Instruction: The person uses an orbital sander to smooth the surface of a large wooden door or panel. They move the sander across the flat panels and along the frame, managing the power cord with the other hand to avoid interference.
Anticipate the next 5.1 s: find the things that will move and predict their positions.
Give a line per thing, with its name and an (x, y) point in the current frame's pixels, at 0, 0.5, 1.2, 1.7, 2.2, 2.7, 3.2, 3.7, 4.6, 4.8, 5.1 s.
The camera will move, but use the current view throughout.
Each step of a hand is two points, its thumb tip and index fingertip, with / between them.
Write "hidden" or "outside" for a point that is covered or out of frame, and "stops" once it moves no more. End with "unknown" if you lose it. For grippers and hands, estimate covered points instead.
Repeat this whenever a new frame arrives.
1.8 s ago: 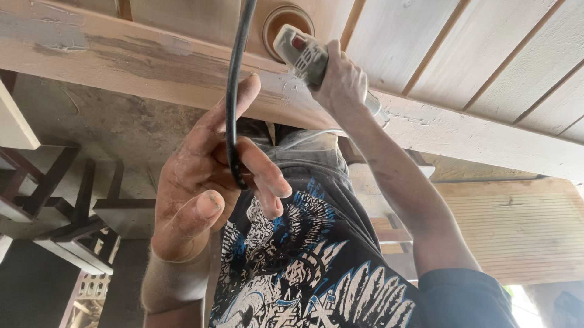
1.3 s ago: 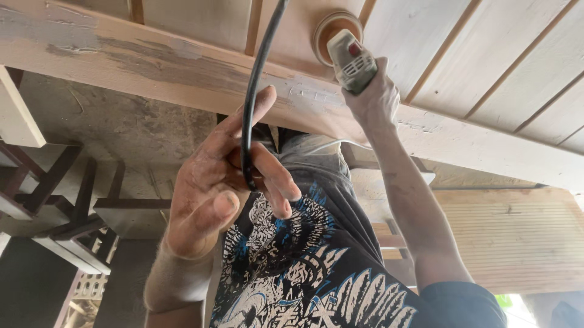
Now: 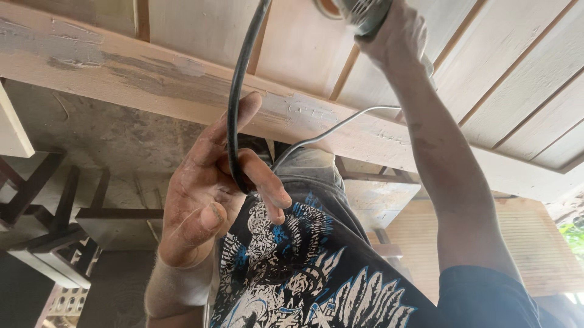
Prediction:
handheld electric disc sander: (365, 13) (325, 46) outside (336, 23) outside (435, 3) (379, 25) outside outside (382, 7) (378, 19)
black power cord: (233, 150) (219, 154) (210, 146) (195, 150) (216, 150) (202, 155) (218, 150) (218, 144) (250, 142) (252, 140) (238, 142)
left hand: (220, 206)/(248, 106) (205, 213)/(235, 106) (188, 209)/(228, 101) (169, 220)/(220, 96) (201, 221)/(238, 95) (193, 248)/(231, 130) (213, 251)/(243, 134) (220, 258)/(244, 136) (246, 257)/(270, 137) (250, 259)/(269, 139) (238, 261)/(259, 140)
right hand: (360, 35)/outside (333, 64)/(347, 36) (357, 7)/outside (339, 45)/(353, 10) outside outside (375, 53)/(403, 19) outside unknown

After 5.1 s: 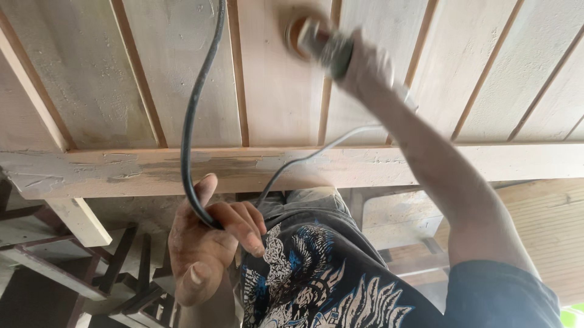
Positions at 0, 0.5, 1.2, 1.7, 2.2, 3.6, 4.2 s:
handheld electric disc sander: (334, 52) (350, 8) (318, 79) (317, 30) (315, 62) (330, 87) (298, 74)
black power cord: (187, 182) (196, 188) (193, 195) (190, 190) (186, 186) (198, 168) (181, 179)
left hand: (196, 267)/(210, 177) (198, 265)/(218, 179) (194, 270)/(213, 178) (193, 268)/(212, 173) (185, 262)/(207, 167) (182, 242)/(218, 150) (172, 229)/(188, 149)
right hand: (331, 81)/(346, 55) (349, 34)/outside (326, 98)/(337, 68) (327, 52)/(342, 15) (323, 79)/(334, 52) (348, 93)/(347, 76) (306, 94)/(314, 68)

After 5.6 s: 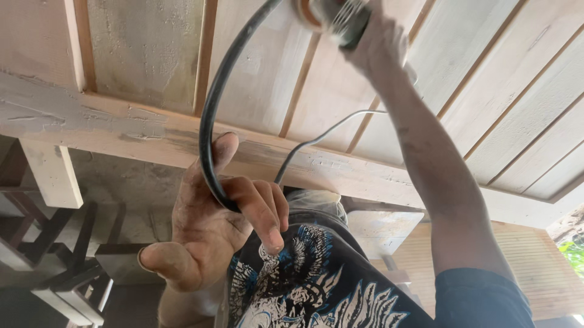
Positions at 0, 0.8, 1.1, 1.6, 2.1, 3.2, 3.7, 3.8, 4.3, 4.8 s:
handheld electric disc sander: (348, 20) (332, 58) outside outside outside outside outside outside (381, 53) outside
black power cord: (206, 164) (0, 193) outside outside outside (81, 124) (124, 138) (115, 140) (152, 77) (210, 30)
left hand: (138, 259)/(229, 144) (125, 279)/(82, 181) (91, 233)/(89, 215) (65, 229)/(18, 198) (55, 185)/(106, 150) (152, 189)/(121, 111) (178, 193)/(154, 116) (175, 200)/(143, 117) (184, 98)/(174, 90) (201, 14)/outside
right hand: (347, 49)/(373, 7) (339, 77)/(354, 49) outside outside outside outside outside outside (372, 64)/(397, 42) outside

